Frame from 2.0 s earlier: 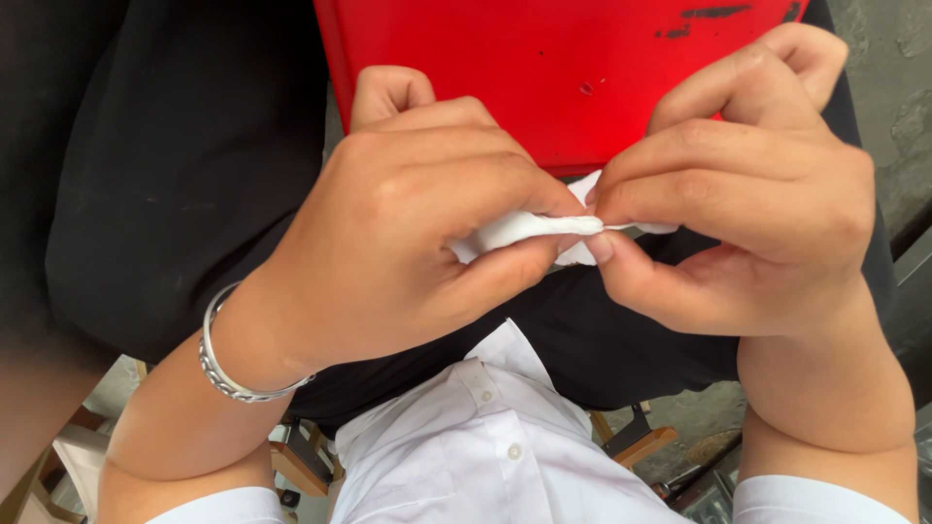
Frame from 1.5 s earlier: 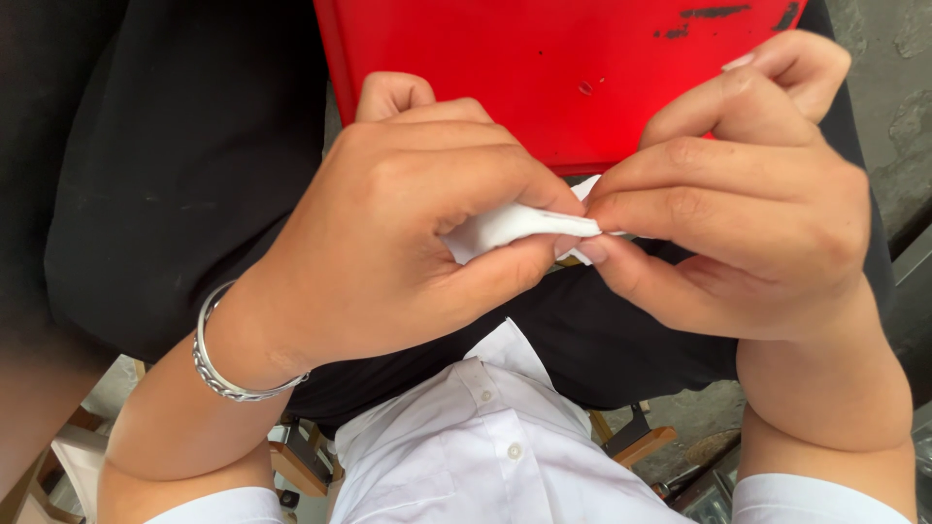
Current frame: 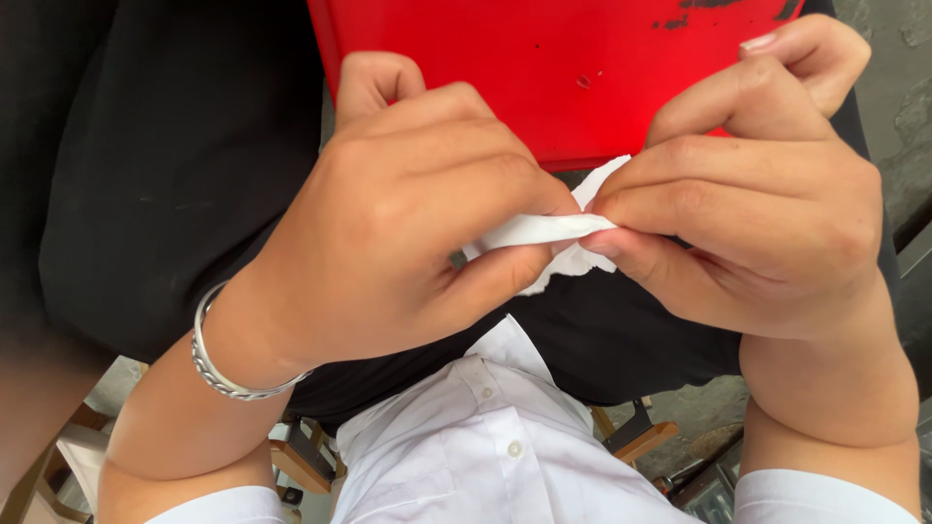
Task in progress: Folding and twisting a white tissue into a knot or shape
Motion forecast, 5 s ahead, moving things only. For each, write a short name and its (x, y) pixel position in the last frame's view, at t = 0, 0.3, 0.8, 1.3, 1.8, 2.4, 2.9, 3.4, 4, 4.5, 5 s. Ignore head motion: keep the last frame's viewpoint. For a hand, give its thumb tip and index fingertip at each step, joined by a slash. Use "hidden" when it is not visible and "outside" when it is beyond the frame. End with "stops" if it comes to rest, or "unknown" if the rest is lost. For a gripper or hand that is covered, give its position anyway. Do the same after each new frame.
white tissue: (565, 230) (580, 234) (583, 236) (565, 241) (567, 231) (550, 266) (547, 265) (550, 273) (550, 255) (551, 262) (560, 266)
left hand: (559, 214)/(566, 217) (590, 199)/(523, 214) (573, 208)/(560, 211) (544, 207)/(535, 231) (539, 212)/(544, 200) (554, 264)/(532, 256) (555, 265)/(533, 262) (543, 268)/(536, 266) (559, 268)/(551, 259) (556, 251)/(541, 254) (551, 242)/(553, 259)
right hand: (593, 221)/(604, 221) (594, 224)/(605, 220) (568, 241)/(601, 188) (582, 224)/(608, 177) (559, 251)/(607, 210) (635, 291)/(702, 333) (622, 298)/(695, 339) (596, 297)/(680, 316) (601, 297)/(693, 329) (587, 282)/(717, 308) (588, 290)/(695, 338)

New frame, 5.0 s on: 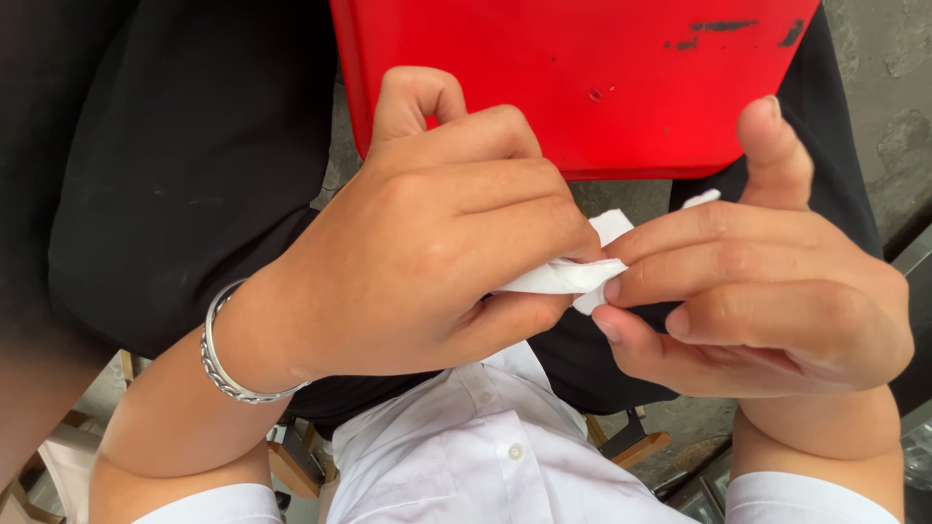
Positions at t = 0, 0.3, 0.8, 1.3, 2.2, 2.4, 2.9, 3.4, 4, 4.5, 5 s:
white tissue: (580, 272) (582, 268) (576, 276) (562, 275) (565, 261) (564, 267) (557, 277) (556, 285) (553, 273) (549, 254) (552, 253)
left hand: (576, 248)/(577, 265) (572, 250)/(584, 255) (568, 250)/(573, 267) (550, 247)/(544, 262) (565, 255)/(558, 253) (565, 251)/(565, 255) (572, 279)/(569, 273) (577, 291)/(577, 280) (573, 290)/(586, 277) (577, 271)/(580, 263) (576, 273)/(581, 258)
right hand: (603, 296)/(707, 345) (610, 307)/(736, 349) (613, 293)/(736, 330) (606, 276)/(679, 280) (612, 261)/(723, 292) (623, 252)/(732, 291) (615, 295)/(683, 328) (596, 313)/(635, 317) (599, 298)/(647, 320) (607, 321)/(637, 296) (593, 317)/(620, 322)

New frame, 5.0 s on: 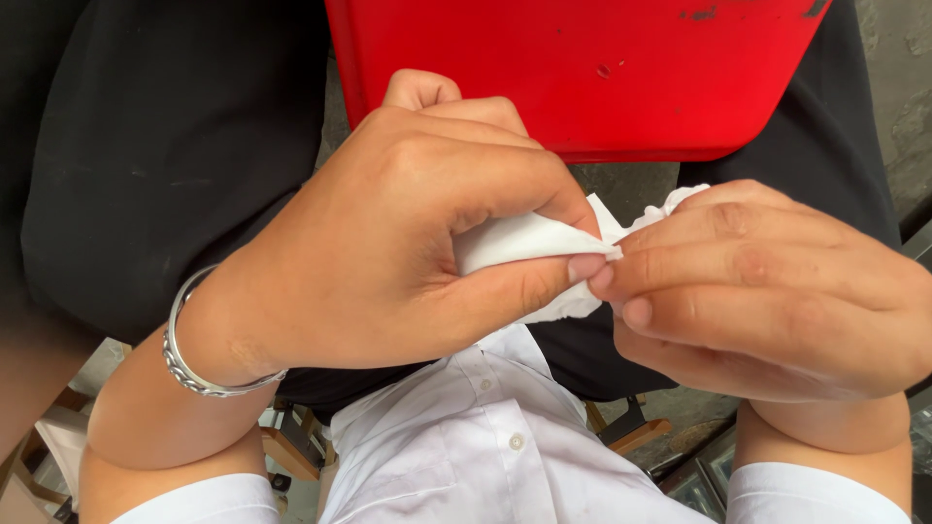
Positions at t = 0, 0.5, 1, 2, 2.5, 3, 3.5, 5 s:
white tissue: (559, 243) (567, 252) (596, 239) (604, 250) (567, 238) stops
left hand: (585, 266)/(591, 250) (565, 265)/(555, 264) (533, 271)/(478, 299) (585, 277)/(491, 295) (622, 280)/(597, 265) (608, 275)/(587, 260) (593, 268)/(570, 258) (575, 241)/(558, 242)
right hand: (602, 312)/(631, 318) (611, 325)/(633, 317) (592, 371)/(587, 339) (589, 372)/(583, 338) (627, 241)/(696, 286) (630, 233)/(687, 260) (637, 249)/(700, 199) (587, 242)/(608, 229)

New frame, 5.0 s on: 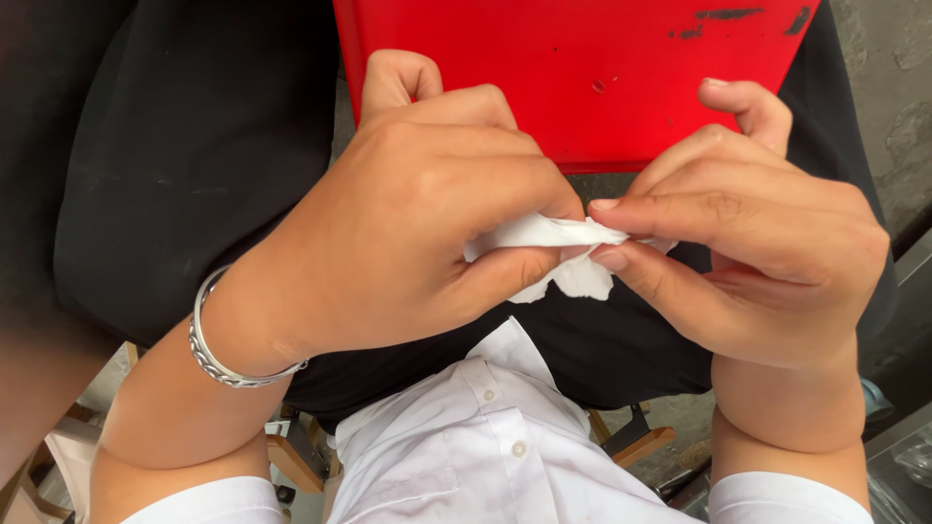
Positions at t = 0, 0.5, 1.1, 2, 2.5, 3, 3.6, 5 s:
white tissue: (565, 237) (600, 238) (564, 185) (544, 163) (594, 238) (598, 230) (572, 266) (583, 241)
left hand: (571, 234)/(555, 235) (600, 154)/(522, 230) (574, 203)/(544, 222) (571, 178)/(521, 213) (561, 131)/(532, 211) (598, 188)/(595, 209) (572, 177)/(541, 235) (603, 222)/(564, 218)
right hand: (583, 238)/(603, 225) (601, 211)/(614, 226) (607, 179)/(617, 210) (604, 181)/(613, 170) (596, 200)/(620, 219) (616, 204)/(630, 224) (581, 234)/(596, 246) (596, 216)/(614, 236)

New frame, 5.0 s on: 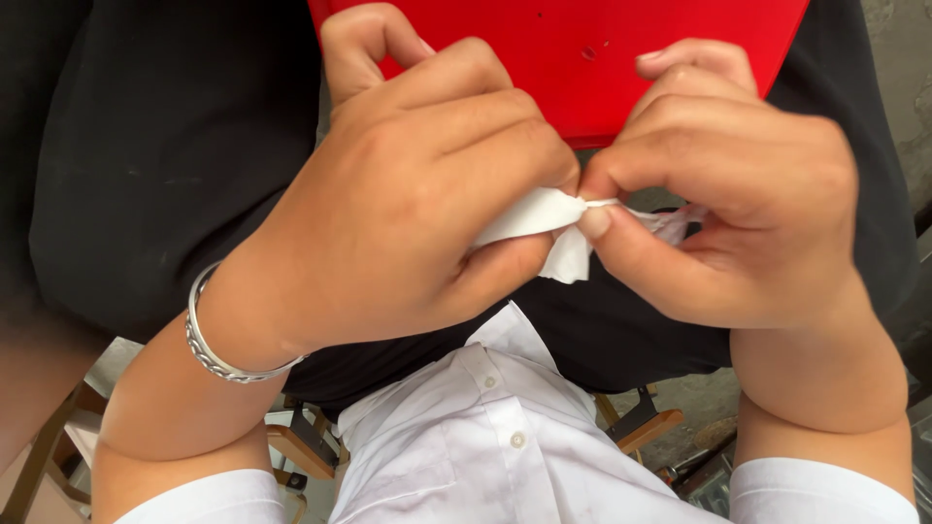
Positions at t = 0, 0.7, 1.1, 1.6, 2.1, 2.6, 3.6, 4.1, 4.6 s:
white tissue: (559, 218) (530, 190) (491, 256) (578, 220) (591, 233) (581, 270) (561, 244) (570, 248) (570, 247)
left hand: (576, 196)/(536, 194) (537, 216)/(517, 217) (539, 202)/(480, 228) (587, 158)/(535, 192) (591, 192)/(572, 193) (598, 238)/(601, 218) (568, 219)/(541, 232) (583, 200)/(568, 223) (603, 200)/(538, 229)
right hand: (575, 191)/(596, 212) (578, 199)/(592, 201) (554, 207)/(572, 205) (585, 185)/(616, 204) (582, 195)/(618, 215) (586, 237)/(612, 247) (578, 213)/(607, 239) (581, 217)/(604, 234) (583, 219)/(615, 238)

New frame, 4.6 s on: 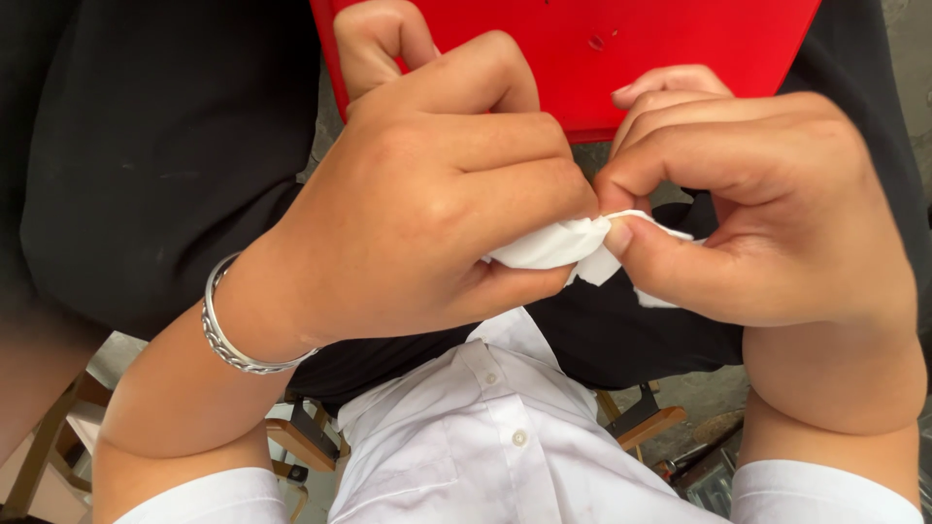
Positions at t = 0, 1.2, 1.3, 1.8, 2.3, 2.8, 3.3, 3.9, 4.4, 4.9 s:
white tissue: (575, 243) (567, 239) (570, 221) (557, 214) (554, 217) (554, 223) (587, 240) (580, 208) (552, 200) (552, 181)
left hand: (612, 194)/(542, 224) (595, 220)/(549, 239) (612, 233)/(564, 218) (585, 222)/(547, 228) (582, 229)/(540, 229) (494, 240)/(599, 179) (555, 321)/(499, 367) (585, 269)/(588, 264) (610, 228)/(601, 198) (563, 194)/(525, 196)
right hand: (589, 214)/(621, 233) (589, 207)/(624, 236) (593, 195)/(631, 225) (566, 220)/(607, 221) (582, 206)/(620, 224) (608, 230)/(626, 224) (781, 348)/(616, 350) (686, 309)/(613, 285) (587, 206)/(619, 220) (560, 188)/(600, 180)

